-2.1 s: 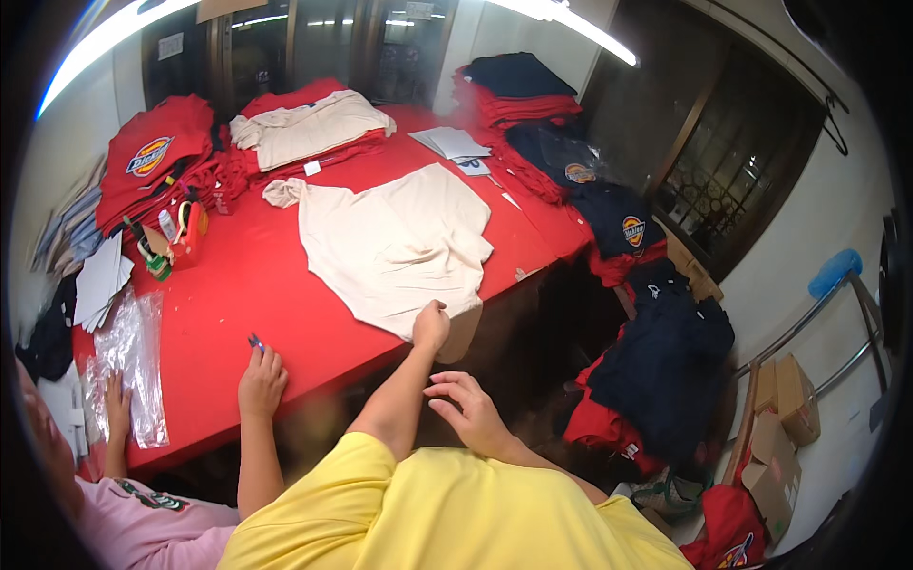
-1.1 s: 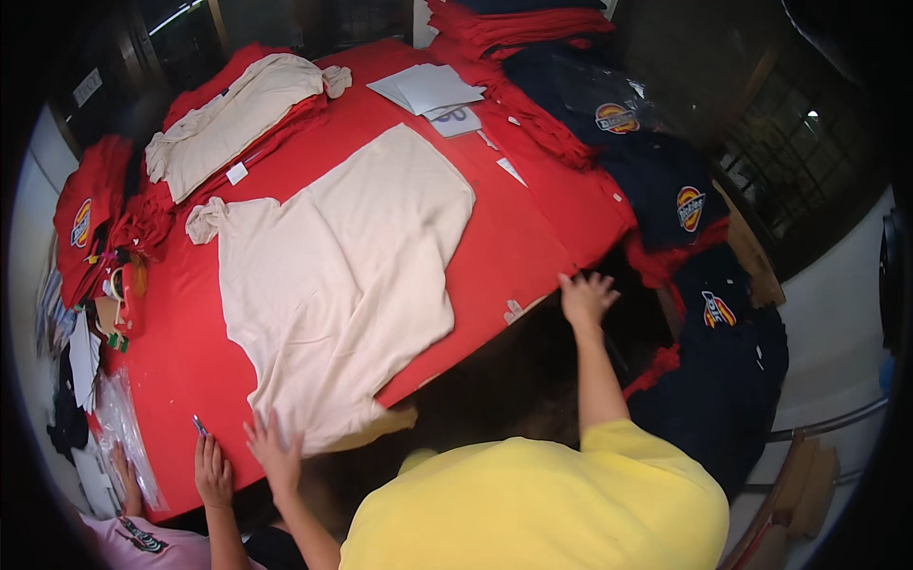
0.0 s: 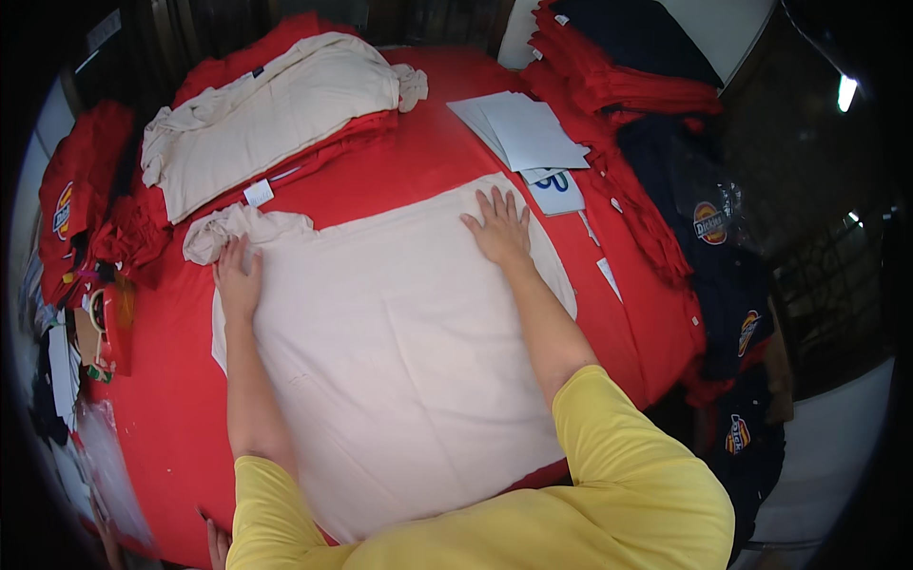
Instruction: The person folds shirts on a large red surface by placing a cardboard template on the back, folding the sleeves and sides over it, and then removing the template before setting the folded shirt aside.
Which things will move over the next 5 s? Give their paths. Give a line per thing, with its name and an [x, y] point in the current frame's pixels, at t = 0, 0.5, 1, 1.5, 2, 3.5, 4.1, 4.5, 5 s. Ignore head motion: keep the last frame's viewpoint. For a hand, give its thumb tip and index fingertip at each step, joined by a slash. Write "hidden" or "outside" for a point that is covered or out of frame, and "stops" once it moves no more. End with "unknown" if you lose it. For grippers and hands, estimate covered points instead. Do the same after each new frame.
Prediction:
cream long-sleeve shirt: [392, 349] [407, 350] [429, 353] [414, 347] [405, 351] [393, 385] [393, 385] [393, 385] [390, 376]
grey cardboard template: [531, 134] [531, 134] [531, 134] [549, 142] [526, 133] [313, 399] [309, 390] [307, 404] [305, 395]
left hand: [258, 253]/[244, 235] [355, 532]/[324, 533] [343, 533]/[306, 525] [260, 462]/[254, 471] [252, 468]/[250, 470] [312, 395]/[279, 385] [319, 394]/[281, 381] [321, 395]/[281, 385] [330, 402]/[281, 384]
right hand: [465, 217]/[482, 190] [543, 412]/[550, 389] [648, 366]/[652, 346] [512, 142]/[530, 123] [525, 140]/[527, 139] [321, 323]/[305, 315] [321, 335]/[308, 319] [285, 351]/[262, 344] [272, 275]/[254, 257]

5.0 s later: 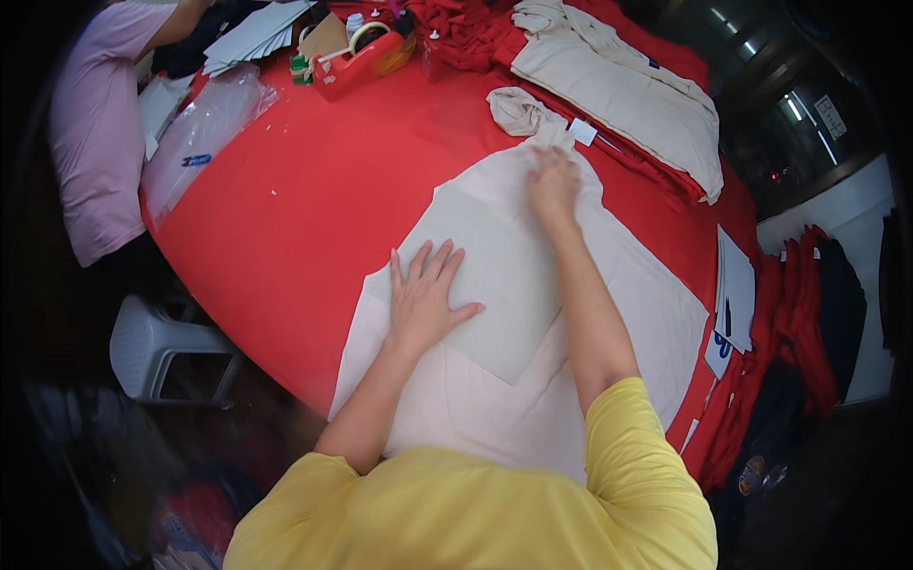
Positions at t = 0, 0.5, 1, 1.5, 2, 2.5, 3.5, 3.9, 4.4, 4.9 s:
cream long-sleeve shirt: [521, 335] [520, 355] [521, 369] [534, 384] [525, 367] [531, 367] [527, 381] [529, 373] [557, 347] [554, 344]
grey cardboard template: [482, 282] [460, 334] [460, 334] [460, 334] [460, 334] [460, 334] [460, 334] [460, 334] hidden hidden
left hand: [482, 306]/[463, 252] [469, 305]/[456, 258] [456, 291]/[455, 238] [443, 285]/[448, 254] [442, 293]/[451, 253] [445, 297]/[454, 271] [456, 307]/[452, 256] [452, 305]/[447, 271] [467, 229]/[466, 256] [449, 259]/[445, 238]
right hand: [534, 180]/[536, 153] [505, 203]/[500, 185] [509, 229]/[500, 207] [677, 412]/[684, 406] [652, 383]/[669, 373] [465, 385]/[460, 344] [644, 344]/[638, 344] [436, 455]/[442, 425] [548, 294]/[546, 284] [615, 469]/[625, 462]

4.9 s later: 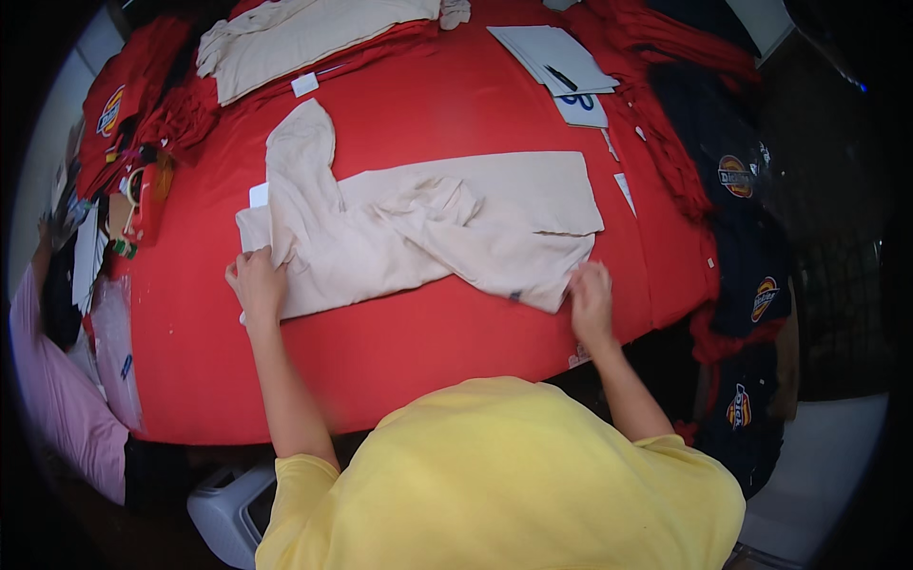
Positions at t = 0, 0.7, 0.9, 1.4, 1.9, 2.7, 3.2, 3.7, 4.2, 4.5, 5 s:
cream long-sleeve shirt: [421, 235] [419, 227] [397, 220] [355, 228] [344, 237] [414, 230] [408, 231] [396, 234] [384, 238] [386, 241] [385, 232]
left hand: [283, 260]/[270, 250] [274, 251]/[263, 256] [275, 248]/[264, 247] [284, 244]/[271, 228] [278, 255]/[273, 230] [364, 240]/[367, 220] [423, 245]/[403, 208] [399, 215]/[392, 198] [401, 200]/[397, 197] [373, 186]/[376, 191] [419, 224]/[389, 211]
right hand: [573, 277]/[576, 264] [539, 206]/[546, 183] [558, 195]/[571, 170] [308, 137]/[280, 134] [383, 233]/[369, 225] [566, 214]/[589, 194] [509, 204]/[509, 180] [480, 199]/[471, 190] [424, 218]/[424, 194] [420, 222]/[424, 205] [418, 200]/[414, 186]

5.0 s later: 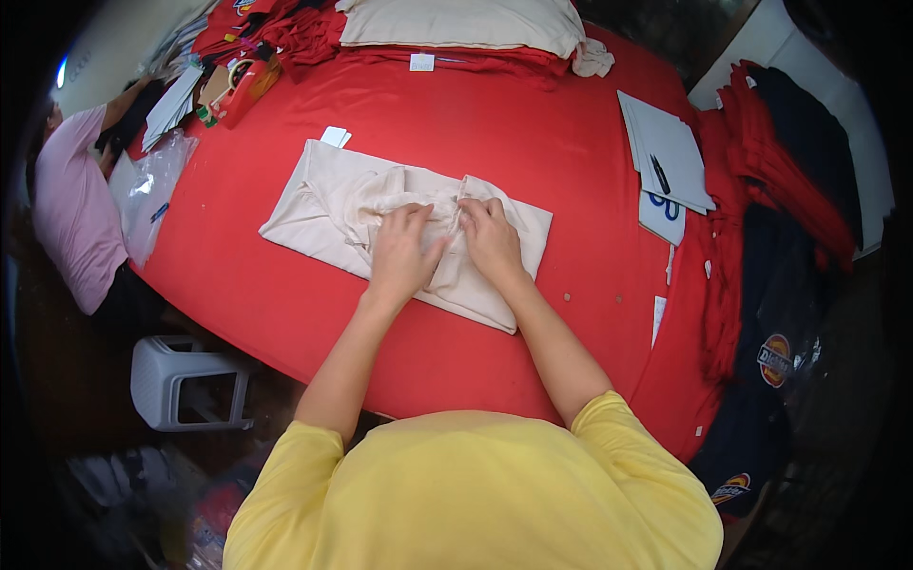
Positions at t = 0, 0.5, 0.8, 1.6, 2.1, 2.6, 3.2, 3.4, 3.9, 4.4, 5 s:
cream long-sleeve shirt: [407, 232] [405, 234] [403, 232] [400, 235] [401, 234] [398, 227] [366, 188] [368, 197] [401, 256] [419, 260] [420, 258]
left hand: [444, 242]/[425, 215] [462, 258]/[437, 218] [460, 255]/[439, 216] [461, 255]/[454, 227] [450, 240]/[445, 211] [520, 285]/[489, 243] [300, 180]/[287, 173] [311, 187]/[300, 186] [345, 286]/[330, 285] [359, 289]/[351, 286] [361, 308]/[362, 290]
right hand: [459, 220]/[464, 205] [466, 187]/[468, 191] [598, 166]/[578, 173] [457, 206]/[462, 205] [648, 212]/[623, 215] [521, 250]/[535, 222] [507, 307]/[532, 262] [483, 374]/[479, 341] [418, 234]/[446, 192] [384, 232]/[385, 182] [479, 317]/[483, 310]

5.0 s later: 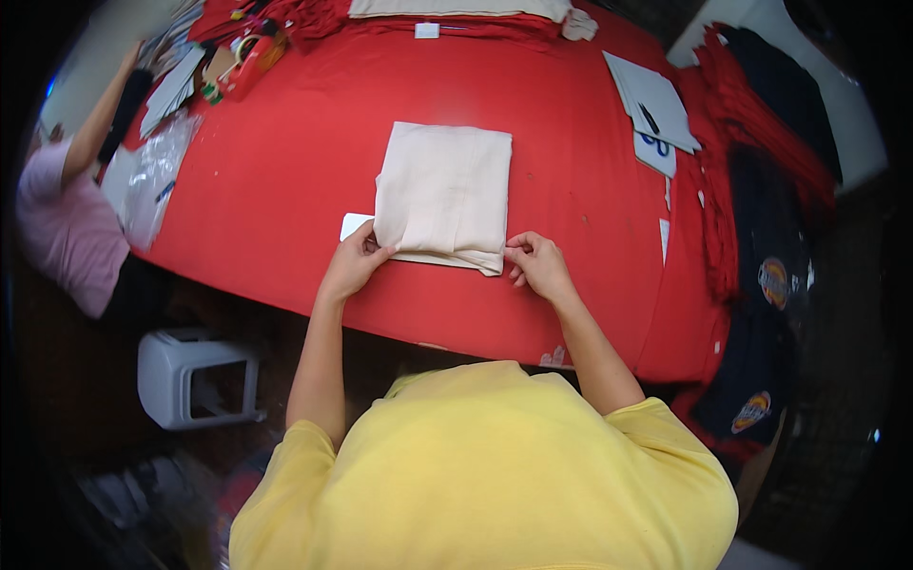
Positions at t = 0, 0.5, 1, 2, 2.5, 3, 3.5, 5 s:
cream long-sleeve shirt: [445, 195] [451, 190] [465, 192] [440, 194] [439, 251] [442, 254] [445, 254] [286, 199]
left hand: [393, 245]/[391, 230] [394, 238]/[393, 240] [397, 216]/[385, 218] [374, 226]/[365, 219] [375, 159]/[374, 167] [400, 173]/[401, 170] [390, 221]/[375, 223] [250, 147]/[257, 135]
right hand: [509, 242]/[509, 239] [497, 233]/[503, 248] [525, 260]/[535, 243] [488, 239]/[494, 222] [519, 169]/[516, 170] [446, 185]/[452, 165] [445, 266]/[456, 223] [330, 138]/[327, 133]

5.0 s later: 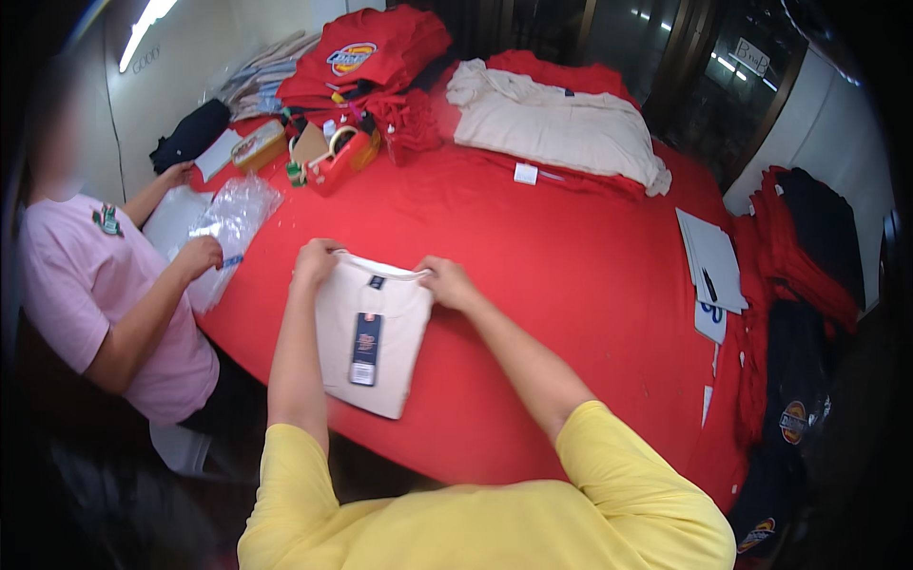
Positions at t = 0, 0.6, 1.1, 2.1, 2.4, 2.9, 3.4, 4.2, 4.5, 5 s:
cream long-sleeve shirt: [368, 331] [328, 271] [333, 265] stops
cream long-sleeve shirt: [556, 125] [556, 125] [545, 140] [493, 437] [496, 429] [478, 435] [476, 432] [549, 422] [577, 307] [561, 329]
left hand: [335, 261]/[342, 248] [311, 210]/[313, 201] [458, 330]/[461, 323] [383, 399]/[388, 383] [444, 420]/[430, 397] [449, 433]/[438, 409] [394, 416]/[405, 408] [345, 331]/[352, 320] [546, 314]/[525, 263] [506, 389]/[500, 363]
right hand: [421, 281]/[418, 273] [527, 161]/[528, 150] [577, 202]/[581, 198] [601, 432]/[597, 413] [501, 282]/[519, 252] [332, 424]/[339, 398] [511, 399]/[512, 382] [803, 340]/[801, 326] [671, 337]/[687, 310] [618, 399]/[637, 374]

